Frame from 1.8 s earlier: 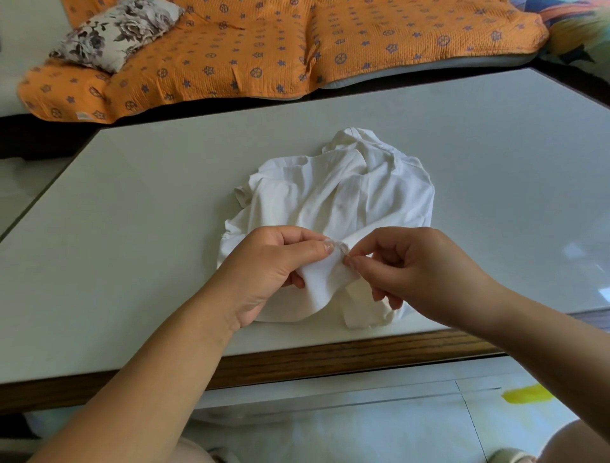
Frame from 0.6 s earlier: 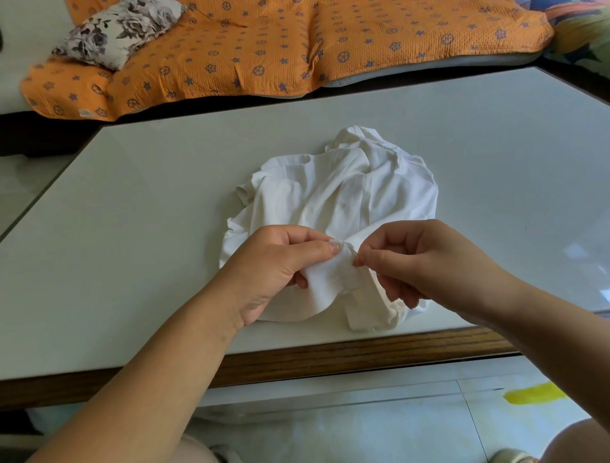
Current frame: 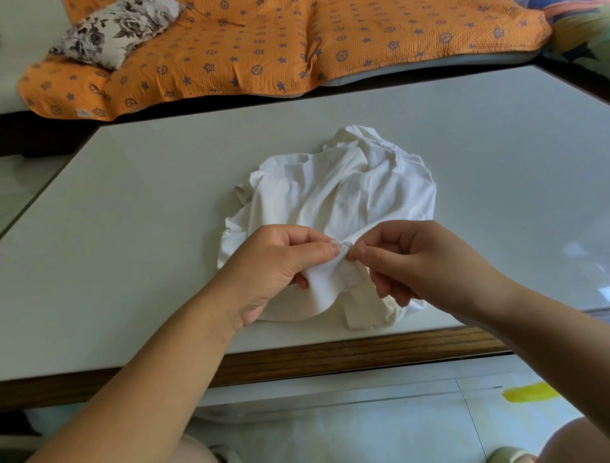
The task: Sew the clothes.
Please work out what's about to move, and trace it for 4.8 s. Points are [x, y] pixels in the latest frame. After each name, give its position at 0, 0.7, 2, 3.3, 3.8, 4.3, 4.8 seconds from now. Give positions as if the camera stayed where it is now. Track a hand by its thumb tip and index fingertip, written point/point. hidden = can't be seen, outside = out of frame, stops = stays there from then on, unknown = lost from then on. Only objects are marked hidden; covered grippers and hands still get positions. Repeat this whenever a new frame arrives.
sewing needle with thread: [347, 246] [434, 157] [428, 157] [350, 270] stops
left hand: [345, 252]/[344, 254] [342, 274]/[349, 278] [341, 269]/[347, 272] [335, 268]/[345, 269] [338, 266]/[345, 265] [341, 267]/[348, 267] [344, 270]/[348, 268]
right hand: [353, 247]/[354, 263] [433, 170]/[428, 166] [430, 167]/[423, 170] [364, 277]/[353, 282] [362, 270]/[352, 274] [358, 272]/[351, 280] [356, 274]/[347, 279]

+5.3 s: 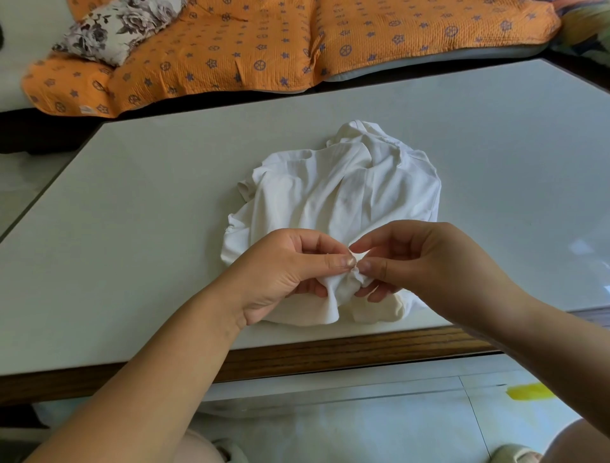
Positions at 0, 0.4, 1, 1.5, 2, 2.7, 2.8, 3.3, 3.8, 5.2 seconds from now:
sewing needle with thread: [352, 256] [349, 250] [406, 182] [433, 163] [468, 142] [370, 240] [385, 231] [368, 242] [359, 264] [354, 250]
left hand: [353, 263]/[355, 263] [353, 262]/[355, 259] [354, 269]/[360, 265] [346, 268]/[353, 266] [346, 269]/[351, 271] [349, 265]/[349, 262] [344, 266]/[345, 263] [349, 263]/[351, 262] [346, 261]/[348, 260] [359, 265]/[368, 261]
right hand: [360, 265]/[353, 255] [354, 264]/[348, 262] [395, 193]/[393, 201] [435, 171]/[438, 169] [464, 155]/[460, 154] [372, 251]/[372, 260] [386, 239]/[384, 247] [373, 250]/[372, 259] [374, 273]/[352, 272] [358, 251]/[356, 259]

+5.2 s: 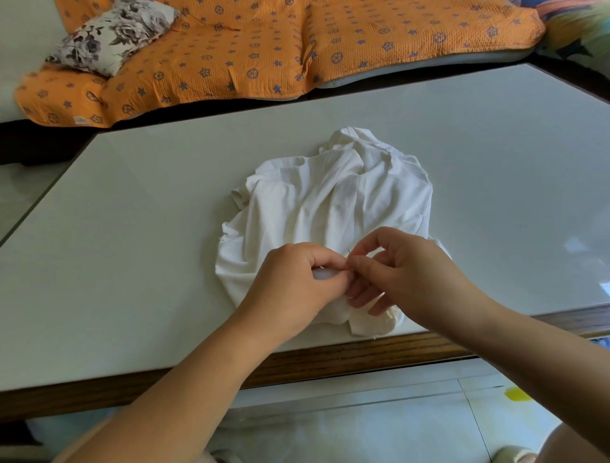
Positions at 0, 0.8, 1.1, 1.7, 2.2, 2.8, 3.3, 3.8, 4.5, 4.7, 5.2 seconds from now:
sewing needle with thread: [347, 257] [420, 160] [433, 142] [352, 239] [351, 268] [421, 178] [474, 146] [448, 148] [344, 251] [355, 245] [368, 254]
left hand: [353, 271]/[361, 267] [351, 275]/[358, 275] [351, 278]/[357, 280] [339, 262]/[341, 264] [330, 248]/[335, 251] [343, 274]/[351, 274] [341, 279]/[346, 281] [341, 284]/[344, 285] [341, 254]/[345, 254] [344, 262]/[347, 261] [351, 272]/[350, 269]
right hand: [351, 257]/[349, 265] [405, 177]/[407, 177] [424, 163]/[425, 158] [355, 246]/[357, 247] [356, 275]/[358, 279] [417, 183]/[413, 181] [456, 162]/[455, 161] [446, 166]/[445, 161] [346, 256]/[352, 261] [358, 257]/[362, 261] [374, 270]/[371, 272]

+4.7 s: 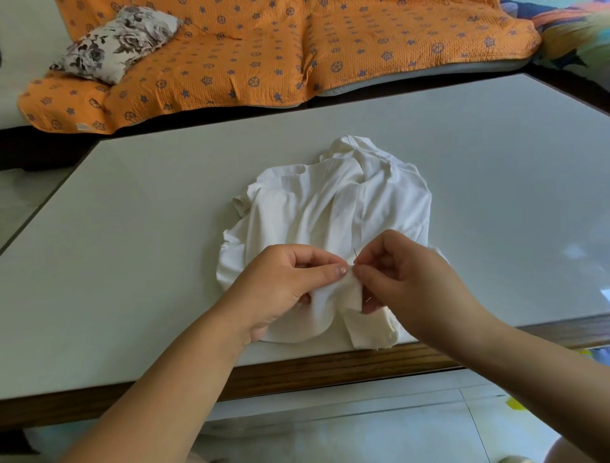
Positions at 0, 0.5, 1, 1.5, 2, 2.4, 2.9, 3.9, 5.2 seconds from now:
sewing needle with thread: [355, 254] [368, 263] [367, 287] [365, 284] [362, 283] [361, 276] [356, 254] [430, 168] [369, 252]
left hand: [344, 271]/[347, 270] [351, 281]/[350, 277] [347, 280]/[351, 278] [342, 276]/[348, 275] [345, 276]/[352, 279] [354, 281]/[355, 281] [352, 273]/[350, 274] [350, 282]/[339, 285] [348, 278]/[343, 280]
right hand: [358, 265]/[362, 270] [374, 279]/[371, 281] [375, 292]/[368, 296] [377, 292]/[366, 293] [374, 291]/[364, 292] [365, 284]/[358, 290] [366, 269]/[352, 270] [426, 178]/[420, 183] [371, 262]/[369, 272]

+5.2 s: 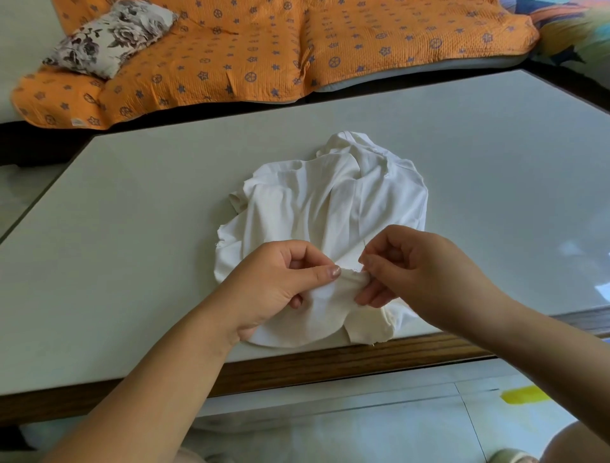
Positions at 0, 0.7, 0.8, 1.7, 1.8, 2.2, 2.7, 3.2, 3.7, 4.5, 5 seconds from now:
sewing needle with thread: [364, 247] [365, 256] [356, 268] [349, 275] [349, 274] [352, 267] [359, 263] [389, 195] [431, 141] [372, 210] [359, 245]
left hand: [344, 274]/[339, 275] [340, 272]/[340, 273] [341, 272]/[341, 272] [349, 278]/[350, 279] [351, 278]/[348, 278] [350, 268]/[355, 261] [352, 272]/[359, 268] [353, 277]/[358, 273] [351, 284]/[360, 277] [350, 278]/[350, 277] [338, 264]/[342, 268]
right hand: [366, 258]/[364, 267] [373, 255]/[371, 266] [365, 268]/[363, 280] [354, 278]/[351, 290] [355, 275]/[352, 289] [352, 271]/[357, 279] [360, 253]/[357, 264] [389, 198]/[387, 202] [421, 160]/[422, 160] [377, 216]/[377, 218] [362, 263]/[366, 266]

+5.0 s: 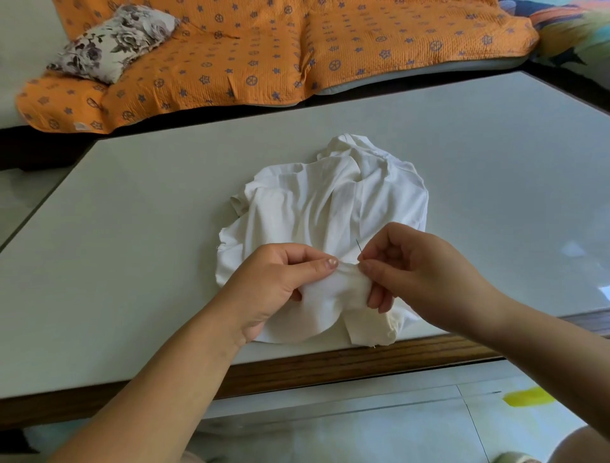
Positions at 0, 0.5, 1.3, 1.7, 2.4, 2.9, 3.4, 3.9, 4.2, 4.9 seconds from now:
sewing needle with thread: [359, 247] [351, 271] [354, 282] [352, 273] [333, 262] [355, 260] [398, 198] [411, 180] [376, 227] [386, 229]
left hand: [338, 267]/[343, 271] [337, 274]/[345, 272] [336, 277]/[344, 275] [345, 282]/[351, 281] [355, 284]/[356, 284] [355, 280]/[355, 277] [347, 284]/[353, 283] [343, 282]/[348, 282] [344, 275]/[346, 271] [342, 274]/[342, 272]
right hand: [363, 266]/[367, 268] [369, 275]/[348, 276] [368, 289]/[354, 290] [359, 280]/[350, 285] [351, 273]/[341, 273] [356, 245]/[358, 254] [402, 196]/[400, 197] [415, 191]/[413, 194] [375, 231]/[375, 241] [388, 242]/[384, 249]

